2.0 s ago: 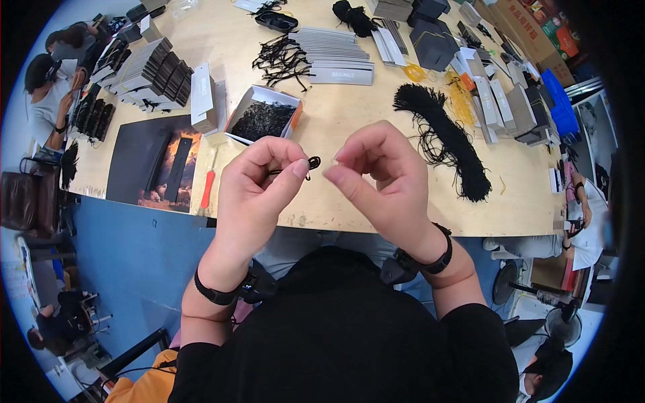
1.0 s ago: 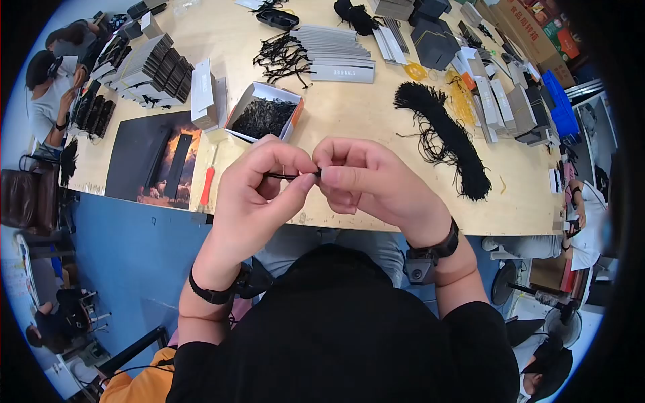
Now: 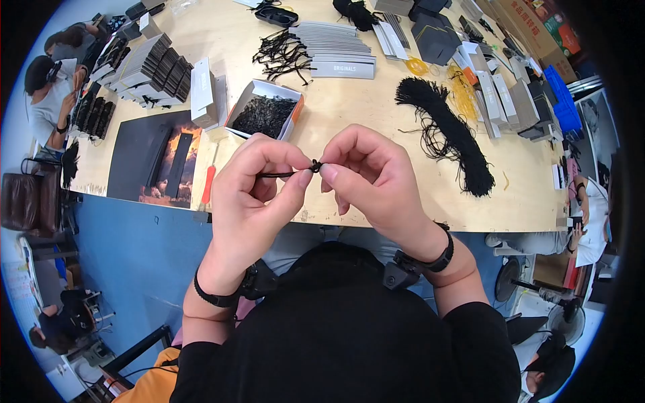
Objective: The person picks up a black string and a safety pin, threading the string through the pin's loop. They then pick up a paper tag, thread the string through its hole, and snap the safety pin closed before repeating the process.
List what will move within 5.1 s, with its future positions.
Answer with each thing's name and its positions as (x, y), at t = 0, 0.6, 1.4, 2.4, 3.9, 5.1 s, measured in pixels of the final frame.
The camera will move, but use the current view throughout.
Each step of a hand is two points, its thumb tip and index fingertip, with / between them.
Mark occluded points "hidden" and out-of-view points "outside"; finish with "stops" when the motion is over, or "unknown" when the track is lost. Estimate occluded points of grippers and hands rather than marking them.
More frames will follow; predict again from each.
left hand: (306, 175)/(302, 164) (308, 169)/(303, 163) (312, 168)/(309, 161) (308, 160)/(309, 159) (314, 163)/(312, 158) (318, 175)/(315, 166)
right hand: (322, 175)/(324, 165) (324, 175)/(327, 164) (328, 175)/(331, 168) (324, 175)/(334, 160) (338, 147)/(333, 145) (334, 171)/(342, 163)

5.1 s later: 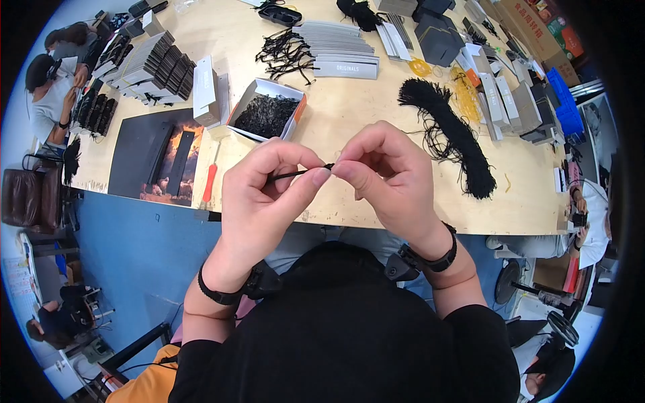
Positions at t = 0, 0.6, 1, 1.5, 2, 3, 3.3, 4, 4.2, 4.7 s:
black string: (307, 170) (311, 188) (228, 233) (163, 246) (179, 250) (177, 251) (191, 227) (207, 220) (205, 227) (198, 226)
gray paper tag: (204, 82) (204, 82) (204, 82) (206, 87) (204, 202) (216, 223) (216, 223) (222, 221) (224, 218) (226, 217)
left hand: (320, 175)/(317, 166) (300, 201)/(301, 198) (239, 246)/(246, 216) (166, 254)/(172, 249) (180, 258)/(187, 254) (164, 249)/(177, 250) (171, 231)/(182, 229) (190, 227)/(196, 225) (188, 230)/(188, 231) (204, 227)/(197, 219)
right hand: (336, 171)/(344, 164) (329, 164)/(331, 168) (228, 221)/(239, 218) (198, 85)/(219, 76) (211, 209)/(213, 202) (230, 230)/(226, 223) (230, 232)/(226, 224) (236, 235)/(231, 223) (236, 234)/(233, 221) (234, 231)/(233, 215)

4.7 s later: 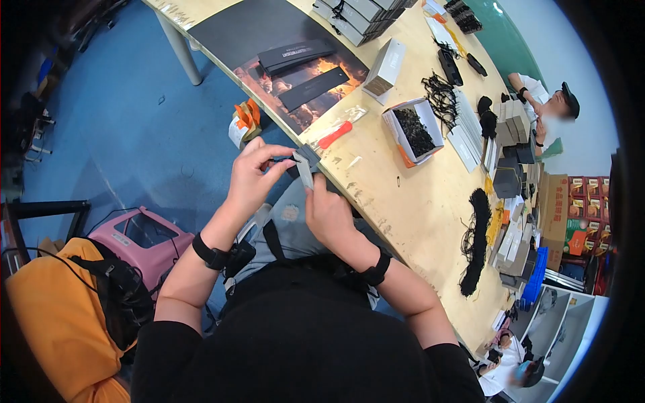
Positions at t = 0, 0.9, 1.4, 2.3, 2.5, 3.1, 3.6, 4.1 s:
black string: (282, 159) (286, 165) (288, 166) (286, 165) (286, 165) (264, 171) (431, 187) (492, 214)
gray paper tag: (304, 172) (300, 178) (305, 178) (295, 176) (291, 184) (298, 184) (472, 225) (525, 237)
left hand: (288, 165)/(288, 152) (290, 173)/(287, 167) (293, 174)/(291, 167) (289, 170)/(284, 165) (290, 172)/(286, 166) (286, 176)/(288, 171) (416, 211)/(420, 202) (483, 186)/(484, 191)
right hand: (308, 192)/(318, 178) (300, 198)/(315, 198) (306, 200)/(322, 203) (298, 188)/(309, 188) (294, 191)/(306, 192) (307, 203)/(312, 199) (443, 195)/(433, 189) (513, 224)/(510, 222)

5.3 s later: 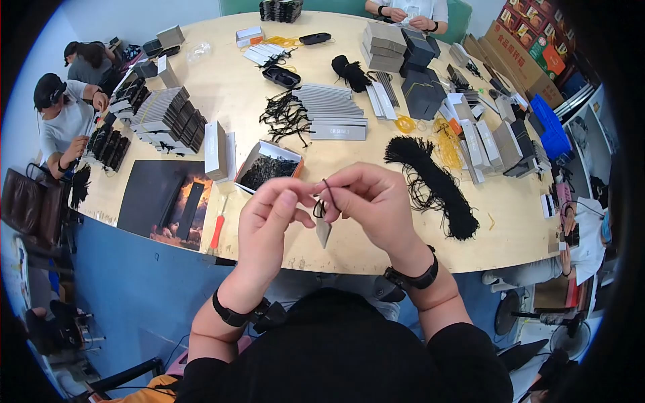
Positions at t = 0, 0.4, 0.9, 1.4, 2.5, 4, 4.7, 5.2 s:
black string: (321, 200) (350, 183) (291, 185) (325, 202) hidden hidden hidden hidden
gray paper tag: (324, 231) (318, 216) (323, 217) (352, 229) (329, 133) hidden hidden hidden
black string: hidden hidden hidden hidden hidden (477, 169) (379, 220) (370, 222)
left hand: (308, 202)/(304, 180) (338, 220)/(325, 189) (294, 195)/(299, 177) (302, 207)/(323, 209) (275, 121)/(258, 110) (273, 182)/(270, 180) (274, 185)/(272, 181) (270, 171)/(267, 168)
right hand: (330, 194)/(321, 185) (384, 156)/(383, 156) (328, 244)/(322, 190) (344, 227)/(333, 225) (344, 136)/(350, 129) (501, 129)/(498, 132) (400, 191)/(397, 193) (379, 205)/(387, 198)

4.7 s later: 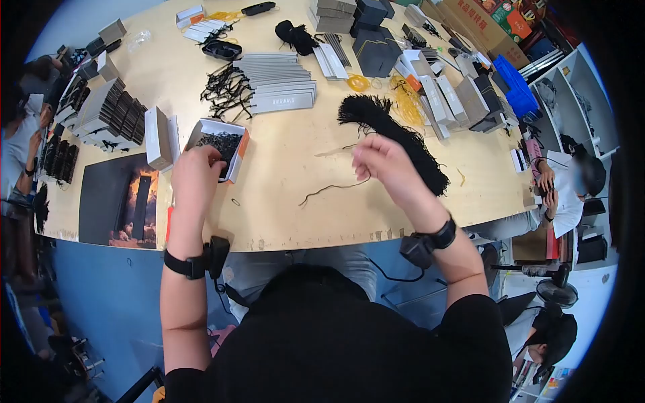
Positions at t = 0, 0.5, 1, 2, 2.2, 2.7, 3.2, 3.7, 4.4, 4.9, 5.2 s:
black string: (338, 185) (329, 189) (308, 202) (294, 192) (283, 201) (257, 193) (246, 185) (244, 175) (240, 180) (236, 180) (239, 190)
small black safety pin: (236, 201) (236, 201) (236, 201) hidden hidden (258, 194) (251, 190) (250, 182) hidden hidden hidden
left hand: (219, 163)/(216, 159) (213, 149)/(209, 146) (209, 211)/(217, 202) (268, 211)/(268, 198) (273, 210)/(271, 193) (248, 197)/(248, 192) (246, 203)/(230, 179) (242, 195)/(232, 177) (233, 186)/(231, 157) (235, 197)/(209, 172) (235, 202)/(230, 180)
right hand: (357, 151)/(355, 154) (337, 169)/(345, 161) (318, 202)/(317, 196) (303, 192)/(306, 185) (293, 201)/(296, 196) (265, 198)/(267, 193) (257, 190)/(254, 186) (251, 184)/(249, 181) (252, 189)/(258, 186) (251, 186)/(257, 184) (253, 192)/(251, 185)

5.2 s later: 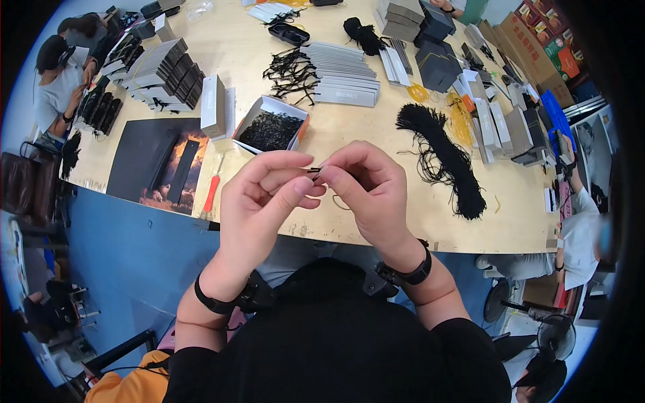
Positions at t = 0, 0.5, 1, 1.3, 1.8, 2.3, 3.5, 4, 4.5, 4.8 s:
black string: (313, 170) (321, 167) (320, 167) (320, 175) (324, 186) (330, 193) (322, 169) (330, 168) (333, 173) (330, 179)
left hand: (308, 181)/(303, 159) (299, 163)/(299, 158) (307, 175)/(305, 170) (313, 180)/(317, 173) (313, 188)/(312, 182) (320, 193)/(319, 189) (316, 174)/(312, 166) (319, 173)/(320, 167) (320, 180)/(321, 170) (321, 182)/(321, 174)
right hand: (329, 175)/(328, 168) (340, 152)/(347, 145) (330, 160)/(322, 166) (328, 183)/(331, 178) (342, 182)/(336, 177) (338, 190)/(332, 182) (337, 169)/(342, 165) (338, 169)/(339, 163) (340, 192)/(349, 178) (338, 194)/(347, 178)

